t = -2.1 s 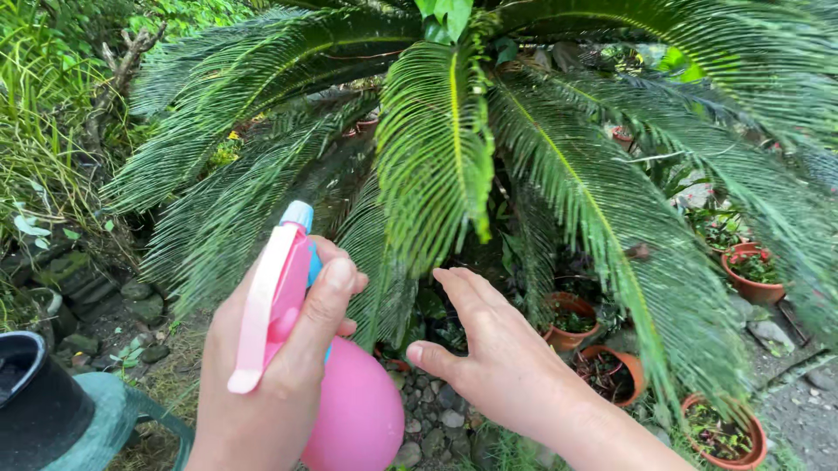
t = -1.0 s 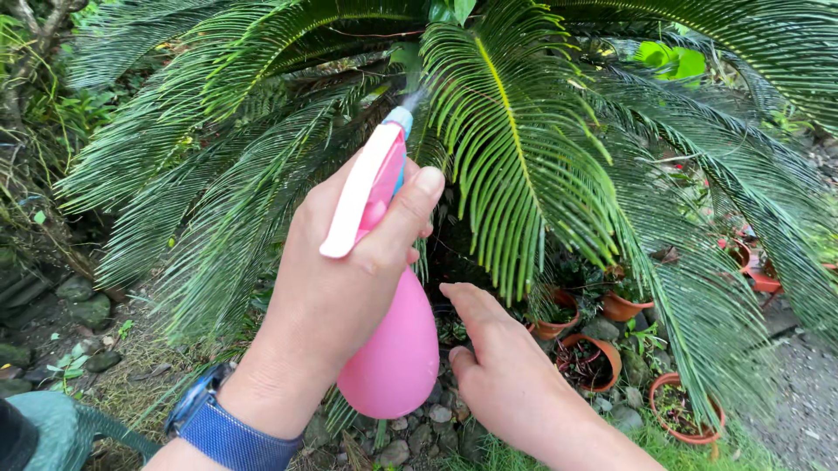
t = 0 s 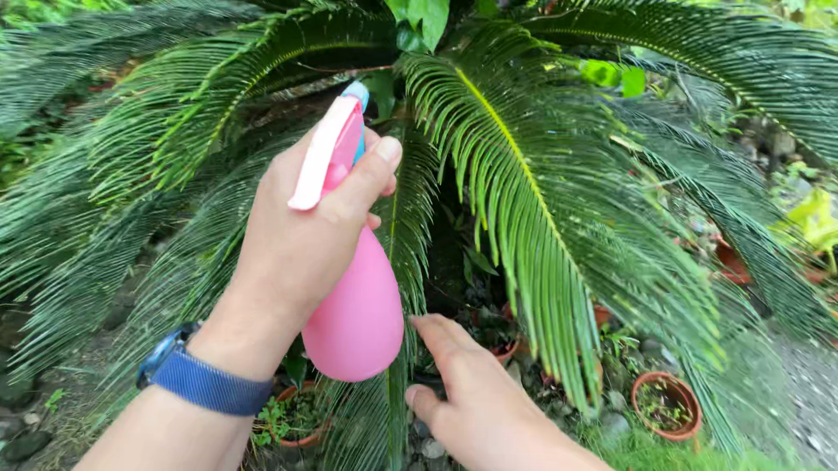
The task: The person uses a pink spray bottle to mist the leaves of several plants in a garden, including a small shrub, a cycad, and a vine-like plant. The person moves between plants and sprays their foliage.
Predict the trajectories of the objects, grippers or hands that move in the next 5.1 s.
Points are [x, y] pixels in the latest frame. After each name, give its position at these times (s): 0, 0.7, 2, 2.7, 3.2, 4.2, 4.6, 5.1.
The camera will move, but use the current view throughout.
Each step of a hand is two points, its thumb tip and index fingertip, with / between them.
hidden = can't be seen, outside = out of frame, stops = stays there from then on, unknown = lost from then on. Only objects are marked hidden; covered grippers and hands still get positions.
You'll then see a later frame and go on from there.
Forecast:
pink spray bottle: [351, 251] [260, 283] [257, 367] [254, 387] [248, 410] [251, 452] outside outside
left hand: [390, 149]/[384, 163] [288, 186]/[291, 207] [313, 280]/[303, 289] [312, 301]/[301, 306] [306, 330]/[297, 339] [319, 367]/[311, 365] [332, 385]/[322, 391] [346, 429]/[333, 423]
right hand: [411, 399]/[410, 324] [339, 380]/[360, 308] [333, 394]/[363, 319] [331, 410]/[363, 331] [326, 419]/[358, 339] [355, 435]/[395, 364] [387, 451]/[417, 366] outside/[457, 415]

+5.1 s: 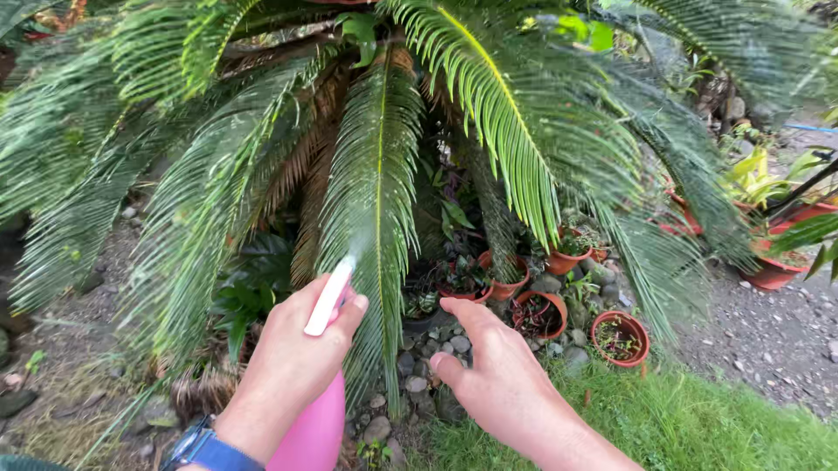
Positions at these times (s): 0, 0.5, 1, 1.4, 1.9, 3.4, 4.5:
pink spray bottle: [319, 379] [328, 407] [224, 384] [148, 369] [110, 360] [160, 312] [135, 291]
left hand: [360, 298]/[347, 299] [360, 314]/[346, 321] [254, 287]/[238, 297] [186, 283]/[180, 283] [143, 283]/[156, 263] [26, 275]/[46, 236] [28, 311]/[50, 279]
right hand: [433, 357]/[448, 290] [428, 381]/[437, 306] [329, 349]/[352, 282] [263, 342]/[288, 274] [119, 373]/[161, 238] [91, 265]/[132, 234] [98, 262]/[124, 209]

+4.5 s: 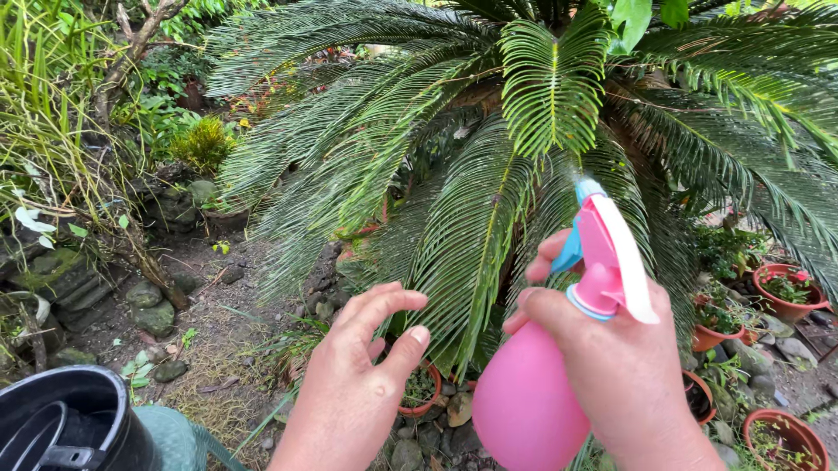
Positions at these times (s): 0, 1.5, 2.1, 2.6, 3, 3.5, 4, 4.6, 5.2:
pink spray bottle: [560, 338] [427, 361] [405, 336] [423, 342] [439, 366] [435, 380] [413, 359] [390, 349] [448, 331]
left hand: [419, 331]/[421, 303] [285, 346]/[296, 320] [271, 340]/[280, 313] [268, 339]/[279, 313] [278, 341]/[289, 316] [277, 346]/[290, 318] [275, 346]/[285, 319] [258, 348]/[271, 320] [282, 360]/[295, 330]
right hand: [527, 304]/[540, 255] [403, 325]/[424, 285] [381, 302]/[395, 266] [404, 307]/[424, 270] [425, 325]/[444, 294] [417, 339]/[433, 323] [384, 327]/[406, 288] [366, 318]/[381, 281] [436, 291]/[457, 253]

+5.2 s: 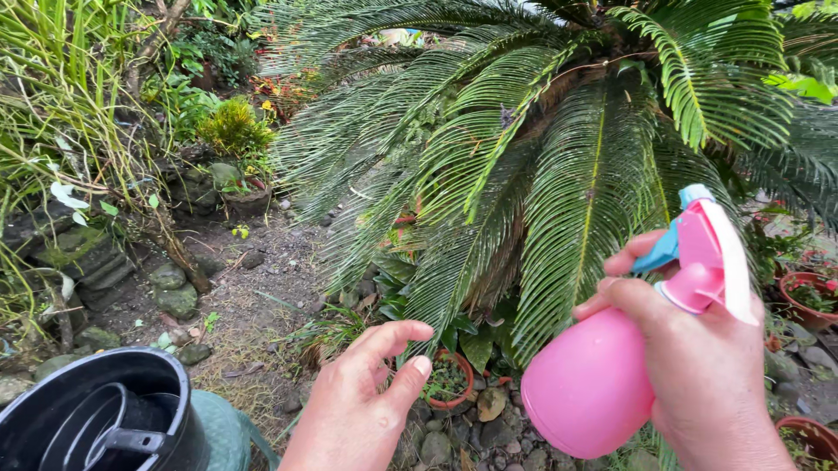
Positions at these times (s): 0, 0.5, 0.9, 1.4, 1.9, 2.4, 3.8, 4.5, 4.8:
pink spray bottle: [626, 334] [632, 335] [651, 319] [625, 359] [551, 350] [480, 337] [380, 339] [420, 290] [455, 286]
left hand: [429, 357]/[430, 324] [449, 374]/[443, 338] [498, 394]/[487, 362] [420, 444]/[402, 396] [343, 396]/[342, 362] [248, 358]/[262, 324] [131, 358]/[160, 322] [200, 348]/[228, 315] [253, 345]/[276, 314]
right hand: [611, 291]/[633, 251] [607, 290]/[627, 247] [620, 286]/[633, 235] [593, 319]/[598, 272] [527, 315]/[540, 261] [463, 301]/[475, 266] [372, 296]/[391, 265] [406, 250]/[423, 215] [439, 244]/[453, 213]

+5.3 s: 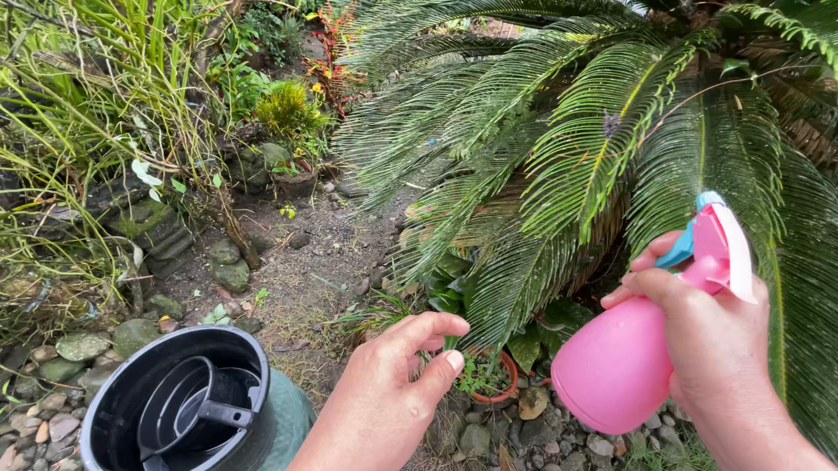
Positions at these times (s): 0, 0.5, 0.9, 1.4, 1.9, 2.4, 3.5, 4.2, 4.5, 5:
pink spray bottle: [652, 322] [710, 357] [733, 369] [746, 380] [756, 388] [743, 380] [676, 344] [654, 335] [639, 335] [612, 336]
left hand: [457, 359]/[460, 322] [508, 374]/[507, 337] [529, 383]/[527, 342] [528, 390]/[526, 349] [546, 385]/[543, 344] [538, 379]/[536, 339] [483, 382]/[482, 341] [459, 375]/[461, 334] [445, 375]/[446, 336] [414, 378]/[418, 339]
right hand: [633, 287]/[655, 251] [695, 312]/[720, 279] [714, 328]/[736, 295] [723, 337]/[744, 303] [736, 341]/[759, 301] [716, 339]/[734, 307] [655, 308]/[669, 267] [634, 295]/[655, 255] [620, 294]/[639, 256] [593, 294]/[619, 251]

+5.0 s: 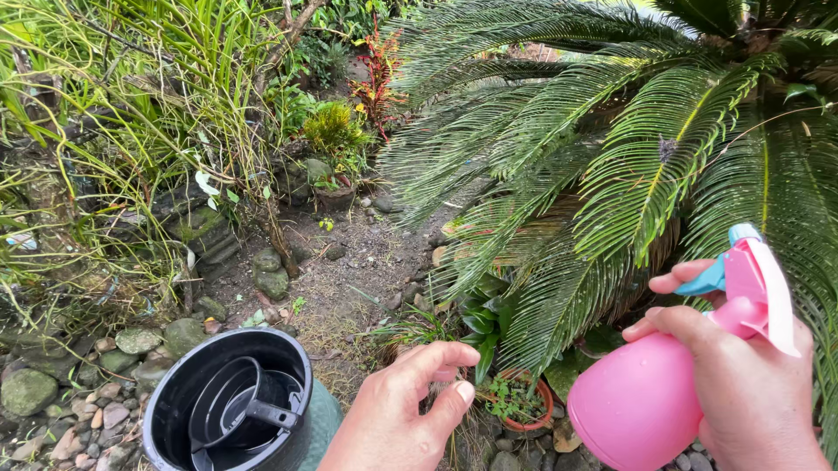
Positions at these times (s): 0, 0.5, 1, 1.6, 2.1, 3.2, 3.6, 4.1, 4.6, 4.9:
pink spray bottle: [676, 364] [662, 364] [645, 355] [623, 354] [600, 358] [517, 333] [515, 316] [508, 288] [529, 279] [525, 277]
left hand: [469, 390]/[472, 353] [455, 389]/[460, 351] [442, 387]/[446, 350] [417, 388]/[424, 350] [396, 386]/[404, 350] [293, 385]/[310, 347] [263, 388]/[278, 351] [225, 364]/[237, 328] [259, 331]/[268, 302] [268, 333]/[274, 303]
right hand: [655, 319]/[683, 277] [645, 319]/[670, 283] [622, 313]/[647, 281] [603, 311]/[625, 280] [584, 312]/[610, 279] [502, 297]/[526, 261] [506, 274]/[523, 244] [502, 246]/[518, 218] [527, 224]/[543, 203] [523, 224]/[535, 204]

